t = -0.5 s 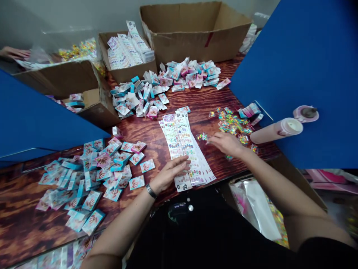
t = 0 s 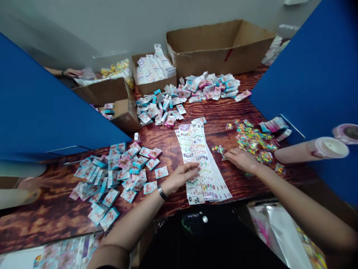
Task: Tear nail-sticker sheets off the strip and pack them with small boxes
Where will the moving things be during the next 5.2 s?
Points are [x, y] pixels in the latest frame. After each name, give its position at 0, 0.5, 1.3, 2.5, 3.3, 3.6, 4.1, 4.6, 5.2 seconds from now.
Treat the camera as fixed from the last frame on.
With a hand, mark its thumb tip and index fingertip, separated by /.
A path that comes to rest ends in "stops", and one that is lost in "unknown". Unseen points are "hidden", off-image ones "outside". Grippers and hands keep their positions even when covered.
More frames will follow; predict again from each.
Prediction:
nail-sticker sheet: [225, 157] [221, 159] [216, 158] [197, 162] hidden hidden hidden hidden hidden
small pink printed box: hidden hidden [185, 147] [191, 166] [190, 167] [190, 167] [192, 166] [194, 169] [195, 169]
left hand: [198, 170]/[199, 164] [177, 123]/[171, 116] [182, 155]/[182, 143] [190, 172]/[194, 159] [192, 171]/[194, 159] [192, 171]/[194, 160] [195, 173]/[197, 159] [197, 174]/[199, 163] [193, 173]/[196, 159]
right hand: [228, 156]/[224, 156] [223, 159]/[222, 157] [219, 161]/[218, 157] [205, 167]/[197, 166] [200, 170]/[195, 168] [200, 175]/[192, 173] [203, 174]/[190, 172] [200, 166]/[199, 152] [198, 165]/[200, 156]

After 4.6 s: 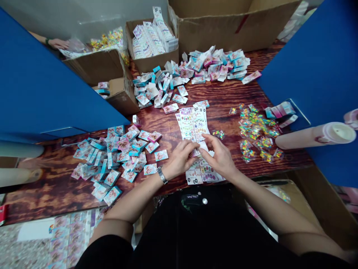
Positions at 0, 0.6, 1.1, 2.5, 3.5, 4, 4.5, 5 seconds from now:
small pink printed box: [195, 152] [196, 152] [197, 152] [146, 145] stops
nail-sticker sheet: hidden hidden [203, 136] [205, 139] [198, 151] [191, 151] [206, 146] [225, 140]
left hand: [198, 157]/[201, 146] [193, 156]/[197, 143] [196, 155]/[196, 137] [185, 158]/[184, 144] [197, 153]/[199, 153] [198, 157]/[200, 151] [198, 156]/[198, 153] [196, 157]/[198, 155]
right hand: [202, 149]/[201, 135] [200, 148]/[202, 140] [202, 153]/[199, 143] [202, 144]/[198, 135] [206, 146]/[199, 140] [199, 154]/[194, 149] [211, 147]/[207, 145] [225, 140]/[222, 140]

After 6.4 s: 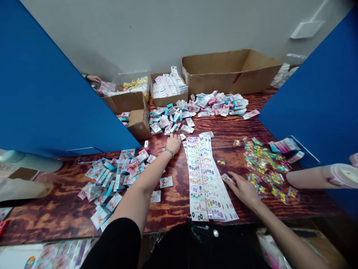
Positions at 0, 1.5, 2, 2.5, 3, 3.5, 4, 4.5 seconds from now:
nail-sticker sheet: [226, 178] [203, 180] hidden hidden hidden hidden hidden hidden
small pink printed box: [180, 137] [196, 184] [196, 182] [198, 184] [199, 187] [200, 188] [202, 186] [202, 184]
left hand: [180, 140]/[180, 139] [201, 190]/[199, 175] [198, 188]/[201, 176] [202, 190]/[204, 174] [204, 193]/[207, 179] [206, 194]/[206, 182] [204, 192]/[206, 183] [202, 189]/[205, 178]
right hand: [228, 179]/[226, 174] [209, 183]/[203, 181] [206, 188]/[198, 186] [209, 191]/[200, 188] [208, 189]/[199, 187] [209, 190]/[201, 187] [208, 184]/[209, 168] [207, 180]/[206, 172]

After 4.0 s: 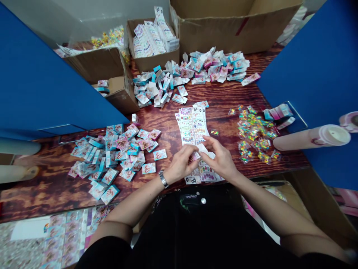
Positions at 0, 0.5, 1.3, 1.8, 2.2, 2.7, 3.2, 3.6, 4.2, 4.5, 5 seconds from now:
small pink printed box: [196, 155] [195, 153] [197, 152] [196, 150] [197, 151] [197, 149] [173, 147] [157, 146] stops
nail-sticker sheet: hidden hidden hidden hidden hidden [201, 134] [203, 140] [202, 145] [200, 154] [194, 154] [195, 152]
left hand: [198, 160]/[200, 152] [196, 158]/[198, 147] [195, 158]/[197, 140] [196, 155]/[195, 136] [195, 157]/[196, 138] [195, 155]/[194, 136] [168, 149]/[165, 133] [198, 162]/[198, 155] [195, 149]/[200, 146] [197, 157]/[199, 148] [202, 158]/[204, 152]
right hand: [202, 153]/[203, 137] [201, 149]/[200, 142] [199, 150]/[198, 144] [201, 154]/[199, 147] [201, 152]/[202, 147] [198, 158]/[201, 142] [200, 148]/[196, 133] [201, 146]/[197, 140] [209, 150]/[204, 147] [203, 152]/[196, 146] [199, 154]/[194, 145]

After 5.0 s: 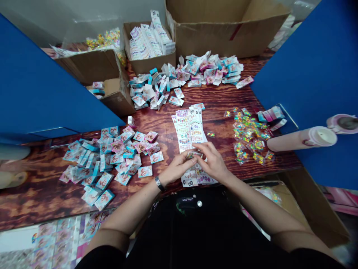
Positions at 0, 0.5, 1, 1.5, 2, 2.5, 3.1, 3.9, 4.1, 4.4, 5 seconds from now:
nail-sticker sheet: [192, 155] [195, 156] [212, 134] [211, 136] [212, 136] [211, 137] [213, 138] [195, 141] [195, 144] [194, 146] hidden
small blue printed box: hidden hidden hidden hidden hidden hidden [160, 119] [182, 147] [184, 149] [184, 150] [186, 153]
small clear packet of colorful pieces: [211, 134] [211, 134] [212, 133] [210, 135] [211, 136] [210, 137] [212, 138] [195, 141] [195, 143] hidden hidden
left hand: [199, 160]/[201, 154] [201, 159]/[196, 143] [197, 160]/[196, 151] [167, 120]/[168, 114] [160, 116]/[155, 106] [148, 113]/[153, 102] [159, 122]/[157, 119] [178, 139]/[184, 146] [181, 140]/[186, 147] [183, 140]/[185, 146] [188, 159]/[187, 147]
right hand: [197, 157]/[191, 148] [198, 158]/[195, 154] [213, 134]/[212, 132] [211, 136]/[214, 137] [211, 137]/[213, 137] [211, 137]/[212, 137] [212, 138]/[213, 137] [204, 144]/[198, 143] [203, 147]/[198, 147] [201, 148]/[194, 147] [197, 152]/[191, 153]

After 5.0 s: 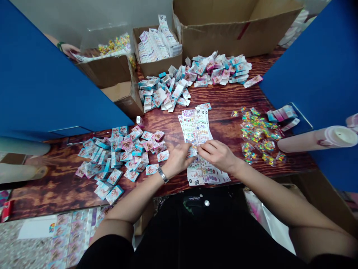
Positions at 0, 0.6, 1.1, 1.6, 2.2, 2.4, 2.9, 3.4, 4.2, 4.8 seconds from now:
small blue printed box: [192, 152] [193, 153] [193, 152] [195, 150] [194, 152] [196, 151] [200, 149] [195, 149] stops
left hand: [194, 158]/[193, 146] [196, 158]/[195, 148] [196, 158]/[195, 146] [193, 155]/[195, 144] [192, 156]/[196, 146] [193, 155]/[197, 145] [195, 157]/[203, 148] [198, 154]/[197, 145] [195, 157]/[197, 143] [195, 156]/[195, 137]
right hand: [203, 151]/[197, 152] [203, 154]/[195, 154] [205, 154]/[199, 149] [203, 148]/[201, 145] [200, 151]/[201, 144] [200, 151]/[201, 145] [200, 152]/[198, 140] [207, 153]/[204, 146] [199, 149]/[199, 145] [200, 155]/[195, 145]

